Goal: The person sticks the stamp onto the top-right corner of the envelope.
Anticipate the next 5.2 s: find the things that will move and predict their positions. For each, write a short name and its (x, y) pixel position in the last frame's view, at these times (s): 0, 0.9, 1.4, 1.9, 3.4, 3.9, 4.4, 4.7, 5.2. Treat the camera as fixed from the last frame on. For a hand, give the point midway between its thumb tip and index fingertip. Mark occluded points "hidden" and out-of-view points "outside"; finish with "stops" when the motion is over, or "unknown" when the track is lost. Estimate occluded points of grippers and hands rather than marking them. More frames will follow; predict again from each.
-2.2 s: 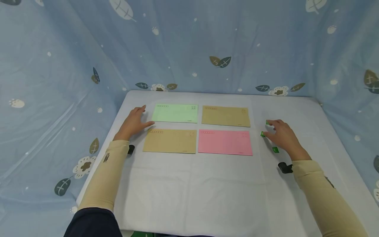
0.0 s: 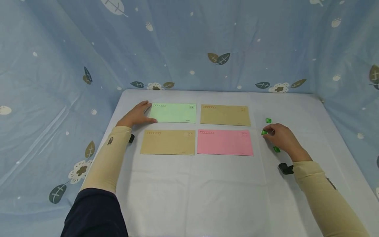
green postage stamp: (264, 132) (264, 129) (265, 129) (264, 128) (258, 120) (255, 118) (250, 115) (247, 113) (241, 111)
right hand: (265, 135) (267, 130) (266, 131) (266, 129) (261, 119) (257, 117) (252, 113) (249, 112) (242, 110)

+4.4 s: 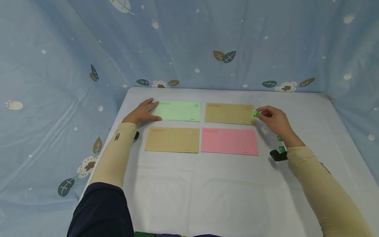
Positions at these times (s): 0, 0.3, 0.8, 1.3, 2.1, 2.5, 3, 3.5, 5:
green postage stamp: (256, 114) (253, 112) (246, 110) (243, 109) (236, 109) (232, 109) (227, 110) (222, 111) (209, 110)
right hand: (258, 113) (254, 111) (248, 109) (244, 108) (237, 108) (233, 108) (228, 109) (222, 109) (209, 109)

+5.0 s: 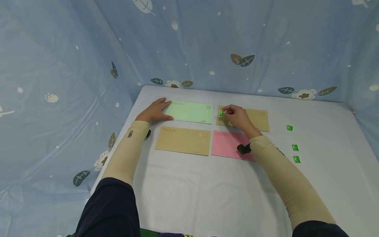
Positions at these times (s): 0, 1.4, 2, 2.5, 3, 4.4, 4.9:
green postage stamp: (222, 113) (211, 108) (208, 106) (205, 106) stops
right hand: (223, 112) (212, 107) (208, 105) (206, 105) stops

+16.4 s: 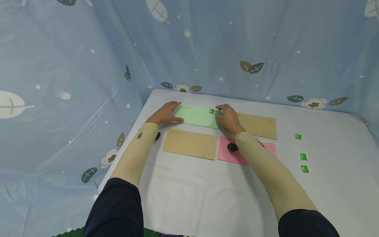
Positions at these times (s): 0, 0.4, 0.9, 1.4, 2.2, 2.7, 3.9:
right hand: (215, 111) (218, 110) (221, 109) (226, 110) (229, 112) (231, 112) (235, 112)

